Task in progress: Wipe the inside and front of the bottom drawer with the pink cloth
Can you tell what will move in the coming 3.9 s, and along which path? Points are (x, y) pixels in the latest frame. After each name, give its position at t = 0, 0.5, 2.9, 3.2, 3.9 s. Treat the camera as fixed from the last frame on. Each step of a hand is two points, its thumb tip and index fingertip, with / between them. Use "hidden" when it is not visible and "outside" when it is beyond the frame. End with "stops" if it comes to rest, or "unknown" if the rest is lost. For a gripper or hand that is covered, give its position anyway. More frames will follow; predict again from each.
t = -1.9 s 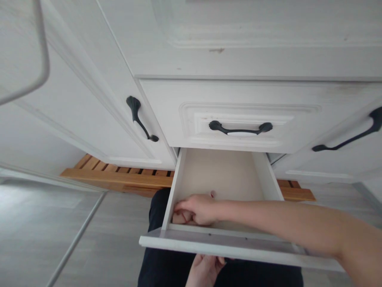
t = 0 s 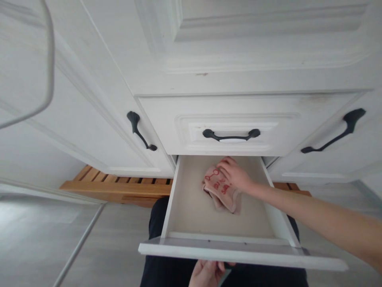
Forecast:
pink cloth with red print: (221, 190) (220, 180) hidden (188, 205) (247, 226)
white drawer with black handle: (226, 222) (220, 218) (221, 218) (221, 219) (216, 216)
right hand: (221, 170)/(215, 170) (206, 208)/(207, 183) unknown

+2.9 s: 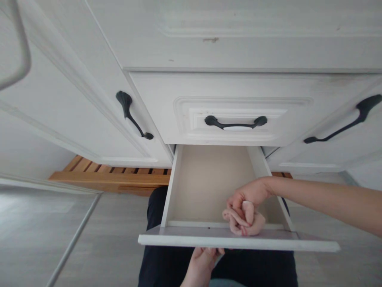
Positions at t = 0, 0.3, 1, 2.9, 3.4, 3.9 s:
pink cloth with red print: hidden (188, 195) (246, 214) (177, 241) (379, 267) hidden
white drawer with black handle: (221, 207) (219, 208) (214, 205) hidden hidden (216, 187)

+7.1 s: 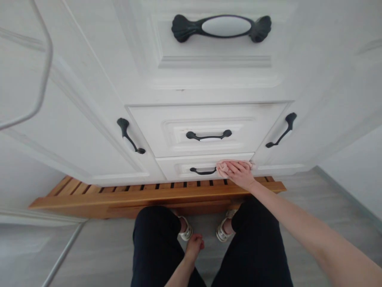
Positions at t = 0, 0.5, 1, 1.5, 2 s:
pink cloth with red print: (229, 168) (224, 171) (198, 172) (174, 174) hidden
right hand: (228, 170)/(223, 170) (226, 171)/(218, 166) (193, 175)/(186, 169) (166, 183)/(155, 178) unknown

